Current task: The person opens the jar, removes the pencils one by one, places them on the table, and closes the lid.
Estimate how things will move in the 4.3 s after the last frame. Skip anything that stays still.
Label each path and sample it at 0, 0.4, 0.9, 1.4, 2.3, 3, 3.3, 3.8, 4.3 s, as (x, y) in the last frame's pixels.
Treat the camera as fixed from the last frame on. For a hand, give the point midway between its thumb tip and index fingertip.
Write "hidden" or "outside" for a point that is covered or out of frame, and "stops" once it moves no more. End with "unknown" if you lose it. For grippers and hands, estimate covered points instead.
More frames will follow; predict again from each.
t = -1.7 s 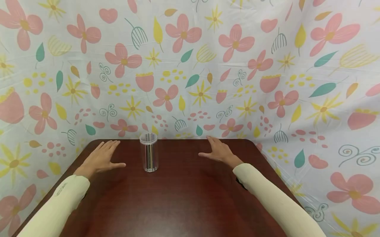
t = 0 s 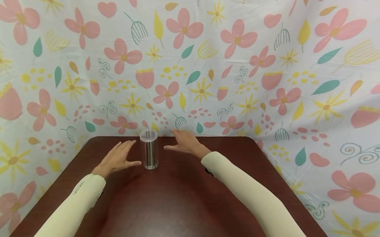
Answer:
left hand: (144, 152) (146, 152) (148, 150) (152, 148) stops
right hand: (173, 138) (167, 138) (159, 137) (153, 135) (152, 136) (154, 138) (151, 139) (153, 137) (157, 138)

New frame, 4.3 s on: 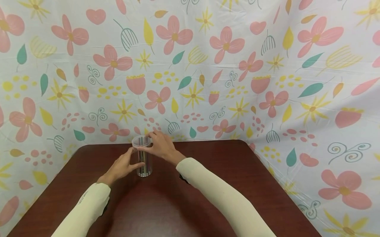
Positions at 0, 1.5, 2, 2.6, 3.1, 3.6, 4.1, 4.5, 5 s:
clear round plastic lid: (141, 141) (140, 141) (140, 141) (140, 141) (140, 141) (142, 139) (154, 136) (160, 141) (161, 157)
right hand: (149, 144) (143, 142) (143, 142) (145, 142) (144, 140) (147, 138) (159, 136) (164, 142) (166, 157)

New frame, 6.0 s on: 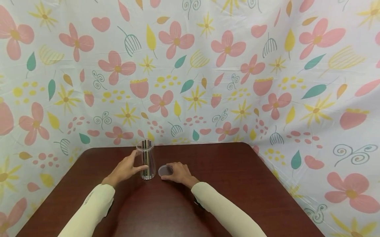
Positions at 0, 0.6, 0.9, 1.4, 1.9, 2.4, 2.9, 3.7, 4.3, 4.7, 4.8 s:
dark blue pencil: hidden hidden hidden hidden hidden hidden hidden (147, 156) (151, 142) (153, 130) (153, 129)
right hand: (170, 171) (170, 157) (168, 148) (164, 139) (156, 141) (155, 142) (151, 145) (152, 135) (158, 119) (162, 110) (163, 108)

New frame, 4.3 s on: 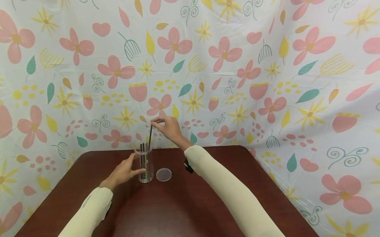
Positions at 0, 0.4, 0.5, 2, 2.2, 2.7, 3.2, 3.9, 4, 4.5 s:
dark blue pencil: (149, 144) (151, 133) (152, 132) (173, 161) (173, 167) (174, 169) (173, 177) (173, 182) stops
right hand: (157, 122) (161, 113) (161, 111) (178, 138) (178, 145) (180, 148) (179, 158) (178, 164) stops

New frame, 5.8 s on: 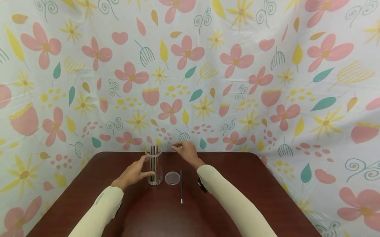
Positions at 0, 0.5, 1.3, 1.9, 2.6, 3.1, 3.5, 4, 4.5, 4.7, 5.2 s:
red pencil: hidden hidden hidden hidden hidden hidden hidden (156, 162) (159, 155) (160, 150) (162, 140)
right hand: (178, 147) (167, 143) (162, 147) (161, 148) (161, 148) (160, 148) (160, 149) (163, 144) (166, 135) (168, 130) (171, 120)

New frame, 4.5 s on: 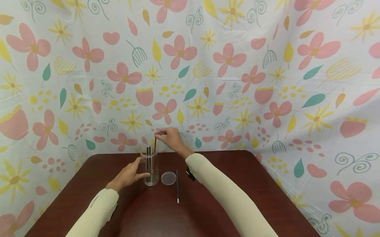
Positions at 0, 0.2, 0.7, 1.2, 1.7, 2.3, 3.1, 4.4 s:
red pencil: (154, 155) (155, 150) (156, 140) (159, 132) (168, 133) (183, 158) (182, 177) (179, 186)
right hand: (161, 135) (162, 130) (165, 119) (170, 111) (180, 109) (191, 137) (191, 157) (185, 169)

